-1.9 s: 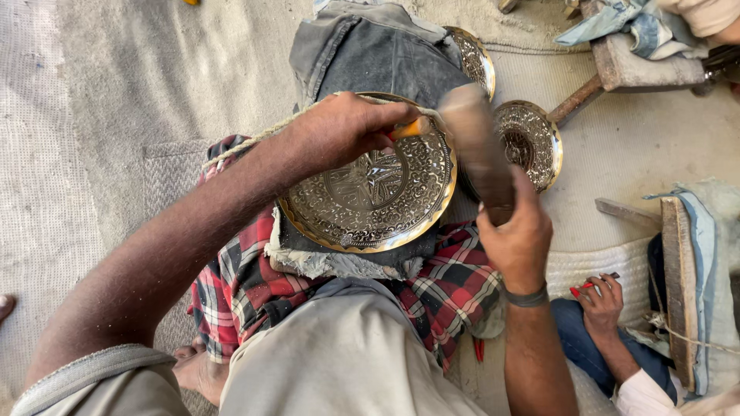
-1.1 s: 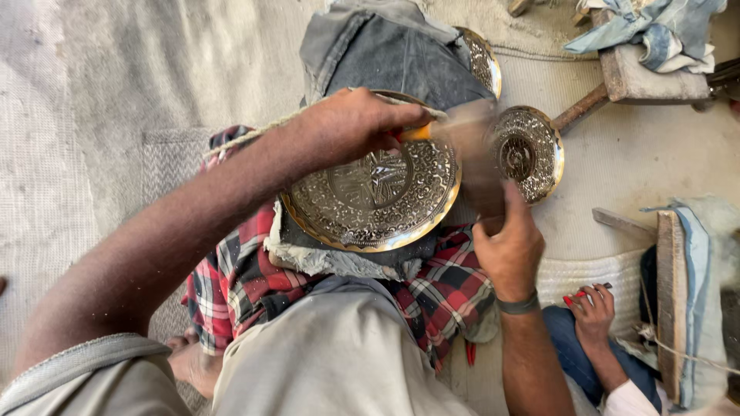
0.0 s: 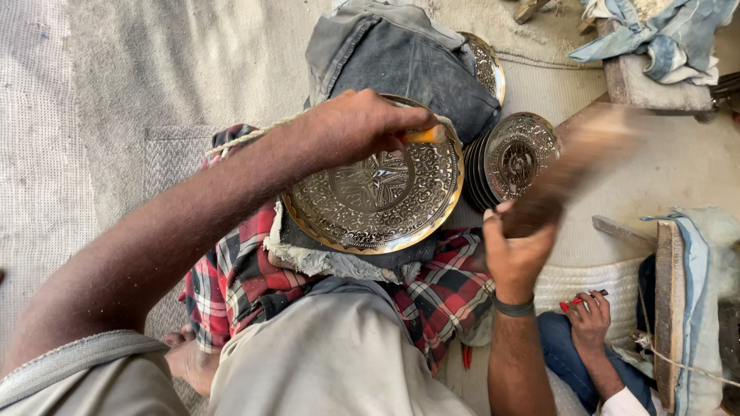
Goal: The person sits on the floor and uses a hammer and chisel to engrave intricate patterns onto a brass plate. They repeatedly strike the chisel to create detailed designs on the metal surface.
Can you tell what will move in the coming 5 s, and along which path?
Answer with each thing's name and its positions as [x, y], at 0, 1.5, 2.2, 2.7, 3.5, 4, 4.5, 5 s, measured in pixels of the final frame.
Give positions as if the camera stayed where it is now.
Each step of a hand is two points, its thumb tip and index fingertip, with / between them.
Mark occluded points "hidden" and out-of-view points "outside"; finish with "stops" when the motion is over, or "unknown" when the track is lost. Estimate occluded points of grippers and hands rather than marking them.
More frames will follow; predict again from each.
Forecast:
wooden mallet stick: [552, 191] [489, 198] [478, 235] [476, 247] [538, 105] [531, 136] [475, 196] [515, 185]
orange-handled chisel: [413, 136] [413, 142] [443, 317] [344, 157] [370, 125] [382, 116] [417, 133] [410, 133]
left hand: [399, 149]/[427, 127] [401, 154]/[434, 124] [417, 326]/[447, 306] [358, 178]/[340, 143] [380, 145]/[370, 107] [386, 142]/[383, 92] [406, 144]/[438, 118] [405, 145]/[430, 118]
right hand: [488, 215]/[512, 190] [469, 226]/[498, 203] [443, 254]/[455, 237] [438, 251]/[456, 221] [534, 183]/[560, 97] [525, 183]/[537, 102] [472, 230]/[506, 187] [496, 220]/[539, 186]

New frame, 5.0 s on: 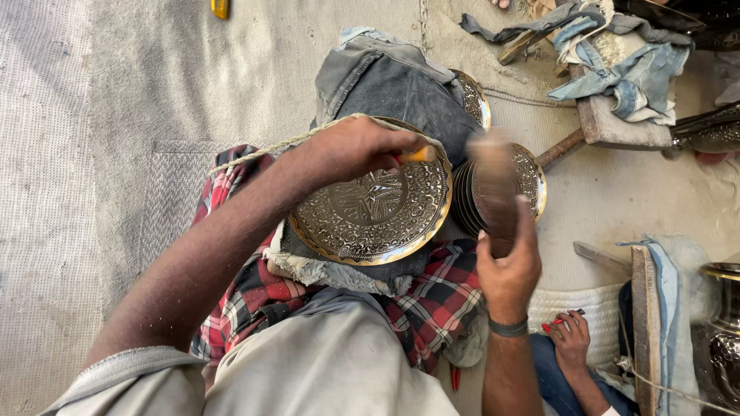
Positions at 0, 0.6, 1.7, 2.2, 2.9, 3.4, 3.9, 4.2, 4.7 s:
wooden mallet stick: [498, 206] [442, 285] [432, 311] [426, 318] [608, 333] [507, 152] [496, 178] [558, 167] [502, 170]
orange-handled chisel: [409, 156] [356, 181] [335, 190] [381, 146] [398, 148] [403, 152] [410, 156] stops
left hand: [405, 167]/[428, 144] [360, 201]/[355, 169] [345, 212]/[337, 184] [387, 170]/[383, 129] [399, 170]/[405, 127] [402, 173]/[414, 136] [405, 173]/[424, 139] stops
right hand: [485, 240]/[524, 210] [422, 285]/[452, 252] [524, 329]/[551, 333] [399, 284]/[408, 260] [623, 344]/[637, 343] [511, 210]/[531, 164] [491, 234]/[513, 202] [505, 219]/[528, 193] [499, 226]/[520, 192]

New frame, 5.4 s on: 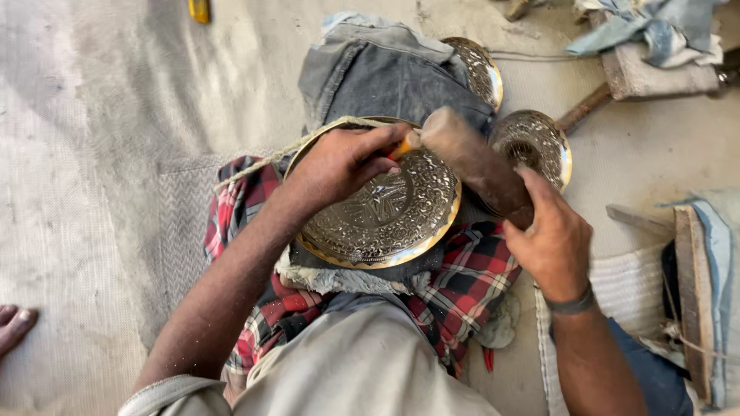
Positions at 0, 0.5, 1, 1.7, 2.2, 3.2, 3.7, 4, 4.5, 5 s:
wooden mallet stick: [491, 176] [514, 173] [484, 176] [524, 193] [440, 135] [380, 139] [395, 194] [358, 183] [393, 205] [369, 199]
orange-handled chisel: [400, 148] [398, 152] [399, 152] [359, 137] [351, 137] [344, 146] [345, 163] stops
left hand: [398, 171]/[409, 128] [397, 175]/[405, 135] [396, 177]/[403, 139] [362, 158]/[352, 117] [362, 160]/[349, 120] [359, 166]/[340, 131] [361, 168]/[342, 143] [360, 171]/[340, 144] [362, 174]/[345, 154] [358, 174]/[345, 164]
right hand: [506, 213]/[528, 171] [509, 210]/[532, 165] [509, 218]/[526, 174] [471, 230]/[505, 189] [523, 153]/[505, 103] [519, 167]/[486, 98] [510, 166]/[461, 107] [505, 176]/[472, 110] [503, 168]/[456, 116] [499, 170]/[456, 121]

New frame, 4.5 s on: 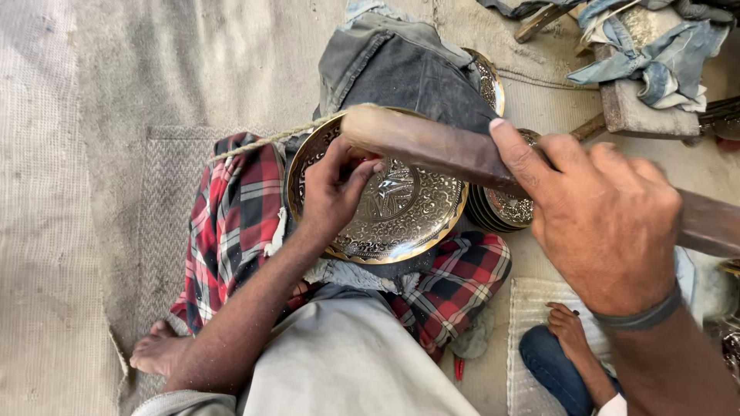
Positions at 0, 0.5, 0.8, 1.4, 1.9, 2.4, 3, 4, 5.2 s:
wooden mallet stick: [532, 176] [495, 159] [537, 180] [481, 153] [459, 216] [487, 216] [509, 190] [511, 178] [487, 180]
orange-handled chisel: [363, 153] [358, 153] [355, 153] [254, 92] [345, 48] [401, 148] [399, 149] [402, 142] [407, 148]
left hand: [377, 165]/[363, 142] [371, 164]/[359, 152] [369, 164]/[357, 155] [276, 93]/[242, 75] [370, 71]/[342, 33] [397, 171]/[405, 129] [399, 168]/[409, 125] [398, 166]/[410, 122] [402, 170]/[415, 130]
right hand: [529, 175]/[499, 118] [525, 177]/[498, 122] [524, 170]/[494, 114] [448, 193]/[472, 167] [417, 240]/[438, 220] [454, 244]/[482, 222] [507, 206]/[537, 156] [497, 223]/[522, 185] [497, 223]/[517, 188]

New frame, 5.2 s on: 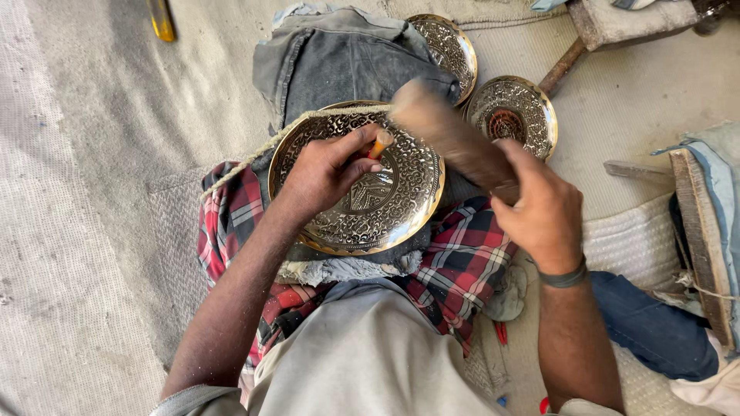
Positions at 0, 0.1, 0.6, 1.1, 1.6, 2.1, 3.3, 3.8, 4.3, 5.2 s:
wooden mallet stick: [474, 153] [570, 126] [488, 184] [548, 214] [439, 169] [453, 122] [490, 147] [496, 147] [478, 135] [489, 114]
orange-handled chisel: [378, 147] [380, 146] [381, 151] [361, 139] [343, 147] [343, 145] hidden [356, 152] [357, 144] [361, 144]
left hand: [380, 169]/[380, 127] [379, 171]/[383, 129] [379, 173]/[385, 133] [372, 160]/[354, 122] [359, 158]/[336, 131] [357, 156]/[331, 131] [364, 158]/[346, 139] [368, 158]/[350, 132] [367, 159]/[353, 128] [370, 160]/[357, 130]
right hand: [498, 194]/[507, 151] [497, 187]/[514, 153] [492, 204]/[509, 153] [445, 225]/[485, 192] [461, 199]/[474, 149] [505, 143]/[484, 93] [513, 144]/[491, 101] [522, 149]/[503, 107] [512, 169]/[508, 111] [507, 156]/[519, 105]

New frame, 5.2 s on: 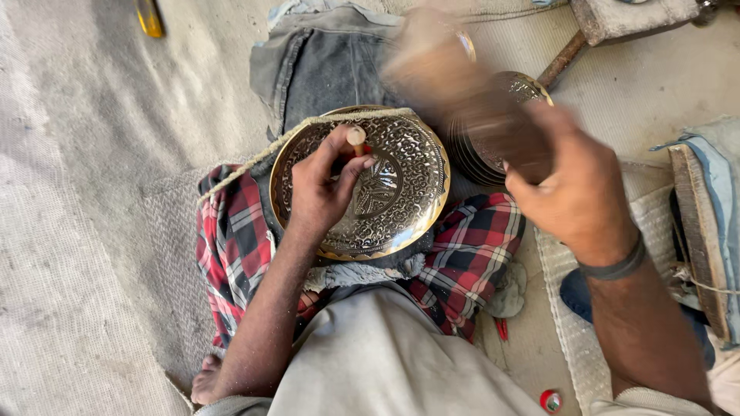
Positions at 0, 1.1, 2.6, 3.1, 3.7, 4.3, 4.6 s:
wooden mallet stick: [491, 116] [497, 158] [466, 192] [587, 147] [488, 177] [541, 148] [514, 153]
orange-handled chisel: [360, 146] [359, 154] [392, 149] [397, 151] stops
left hand: [368, 162]/[355, 131] [372, 165]/[358, 126] [390, 170]/[402, 131] [394, 172]/[404, 133] [395, 166]/[407, 128] stops
right hand: [510, 158]/[522, 106] [511, 165]/[520, 109] [460, 228]/[484, 195] [501, 195]/[529, 158] [499, 203]/[516, 160] [500, 194]/[520, 155] [498, 194]/[523, 160]

